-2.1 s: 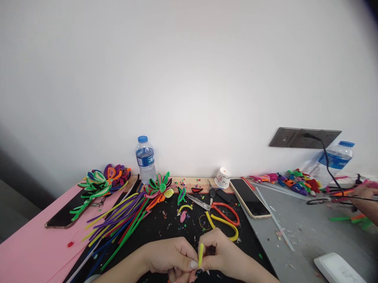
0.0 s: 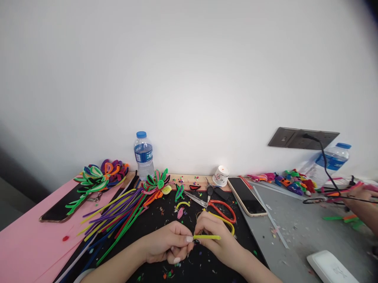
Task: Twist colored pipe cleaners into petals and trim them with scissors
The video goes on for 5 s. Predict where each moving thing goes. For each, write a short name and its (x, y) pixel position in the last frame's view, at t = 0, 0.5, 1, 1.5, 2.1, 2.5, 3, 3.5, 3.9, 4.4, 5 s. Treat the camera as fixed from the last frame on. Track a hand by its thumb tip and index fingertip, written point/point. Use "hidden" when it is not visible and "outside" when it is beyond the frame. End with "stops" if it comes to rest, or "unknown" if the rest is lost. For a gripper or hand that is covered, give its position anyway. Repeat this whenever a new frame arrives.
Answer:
yellow and purple pipe cleaner piece: (197, 237) (198, 237) (201, 226) (198, 226) (188, 213) (189, 220) (186, 220) (182, 214) (183, 217) (184, 217) (187, 214)
left hand: (194, 238)/(189, 252) (196, 238)/(190, 255) (196, 233)/(193, 257) (196, 235)/(191, 248) (190, 216)/(191, 220) (191, 219)/(190, 219) (189, 214)/(189, 217) (186, 210)/(184, 216) (189, 212)/(186, 218) (188, 213)/(191, 211) (184, 218)/(192, 205)
right hand: (196, 238)/(197, 240) (197, 237)/(199, 249) (196, 232)/(202, 243) (199, 229)/(204, 235) (203, 216)/(201, 214) (195, 236)/(192, 235) (197, 230)/(194, 233) (198, 223)/(204, 231) (206, 218)/(213, 229) (203, 215)/(209, 224) (205, 211)/(210, 221)

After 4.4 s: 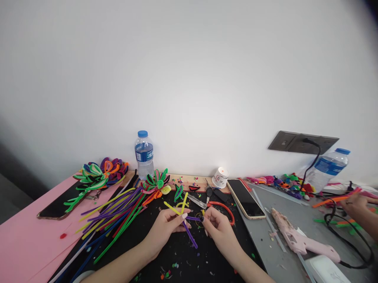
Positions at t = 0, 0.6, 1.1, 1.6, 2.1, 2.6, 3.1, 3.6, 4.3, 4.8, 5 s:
yellow and purple pipe cleaner piece: (183, 218) (186, 214) (185, 228) (188, 238) (183, 219) (186, 219) (187, 221) (192, 225) (185, 213) (192, 219) (195, 221)
left hand: (187, 213)/(191, 212) (184, 219)/(191, 206) (189, 219)/(188, 222) (195, 231)/(187, 237) (185, 209)/(181, 220) (186, 210)/(181, 220) (186, 212)/(181, 224) (191, 223)/(186, 231) (185, 209)/(181, 219) (190, 219)/(186, 229) (192, 224)/(189, 235)
right hand: (203, 216)/(208, 225) (204, 213)/(209, 223) (204, 214)/(209, 224) (206, 214)/(211, 224) (190, 259)/(196, 249) (198, 234)/(197, 239) (197, 223)/(201, 221) (204, 213)/(208, 222) (194, 237)/(196, 238) (201, 216)/(203, 222) (202, 215)/(204, 219)

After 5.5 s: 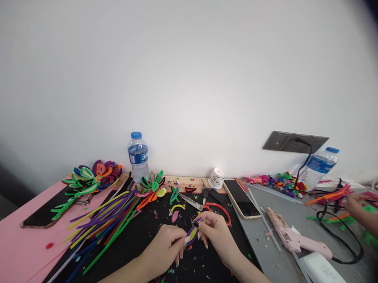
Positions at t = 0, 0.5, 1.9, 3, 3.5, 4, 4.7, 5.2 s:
yellow and purple pipe cleaner piece: (192, 233) (192, 227) (189, 238) (190, 240) (193, 238) (177, 213) (170, 207) (172, 211)
scissors with red and yellow handles: (207, 209) (207, 209) (207, 209) (207, 209) (207, 209) (207, 212) (207, 219) (201, 230)
left hand: (187, 236)/(180, 256) (185, 230)/(181, 244) (186, 237)/(185, 253) (185, 237)/(183, 252) (193, 237)/(189, 261) (176, 212)/(178, 226) (170, 206)/(171, 222) (171, 210)/(172, 227)
right hand: (195, 221)/(197, 225) (199, 216)/(202, 223) (190, 234)/(193, 244) (193, 231)/(200, 244) (195, 234)/(199, 248) (215, 223)/(211, 209) (203, 225)/(209, 217) (197, 240)/(207, 234)

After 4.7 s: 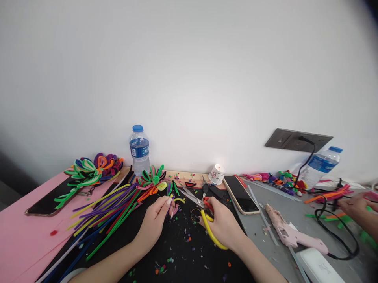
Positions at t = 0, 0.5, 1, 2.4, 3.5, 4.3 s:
yellow and purple pipe cleaner piece: (171, 200) (173, 204) (175, 206) (176, 203) (172, 216) (177, 205)
scissors with red and yellow handles: (207, 212) (202, 222) stops
left hand: (171, 199)/(172, 214) (172, 203)/(173, 219) (176, 205)/(176, 221) (173, 206)/(177, 207) (178, 207)/(177, 214) (177, 206)/(178, 214)
right hand: (203, 218)/(209, 211) (196, 232)/(206, 227) (197, 233)/(207, 228) (195, 233)/(207, 235) (198, 234)/(211, 229) (197, 232)/(209, 231)

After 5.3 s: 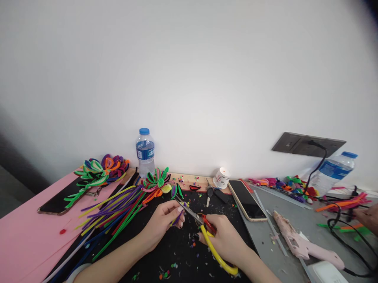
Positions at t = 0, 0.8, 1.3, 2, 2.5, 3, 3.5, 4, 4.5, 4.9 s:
yellow and purple pipe cleaner piece: (178, 217) (179, 217) (194, 220) (196, 230) (197, 228) stops
scissors with red and yellow handles: (206, 228) (214, 214) (213, 210) stops
left hand: (184, 207)/(183, 216) (184, 207)/(185, 215) (189, 214)/(188, 215) (197, 235)/(197, 241) (196, 231)/(196, 235) (193, 226)/(193, 236) (191, 226)/(192, 237) (193, 226)/(196, 234) (192, 228)/(195, 239) (191, 230)/(193, 240)
right hand: (202, 236)/(212, 236) (212, 216)/(218, 218) (204, 224)/(206, 230) (200, 221)/(203, 231) (198, 221)/(203, 230) (198, 223)/(198, 230) stops

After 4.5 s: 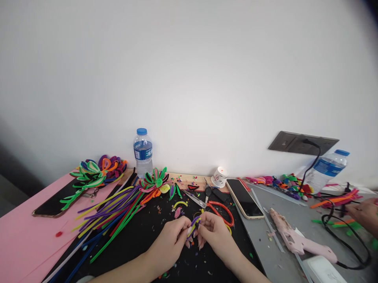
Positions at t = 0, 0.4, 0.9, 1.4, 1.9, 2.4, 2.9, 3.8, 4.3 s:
yellow and purple pipe cleaner piece: (194, 226) (194, 225) (194, 229) (196, 230) (198, 229) (196, 230) (197, 233) (195, 230) (196, 230)
left hand: (191, 227)/(193, 238) (189, 229)/(192, 239) (192, 228)/(194, 236) (195, 233)/(196, 237) (196, 234)/(190, 246) (197, 234)/(189, 246) (198, 237)/(190, 248) (196, 235)/(188, 244) (194, 230)/(184, 243)
right hand: (194, 224)/(198, 228) (195, 224)/(199, 228) (198, 220)/(200, 228) (202, 220)/(207, 234) (203, 217)/(209, 231) (203, 223)/(208, 236) (197, 226)/(205, 240) (202, 223)/(205, 235) (203, 220)/(208, 235)

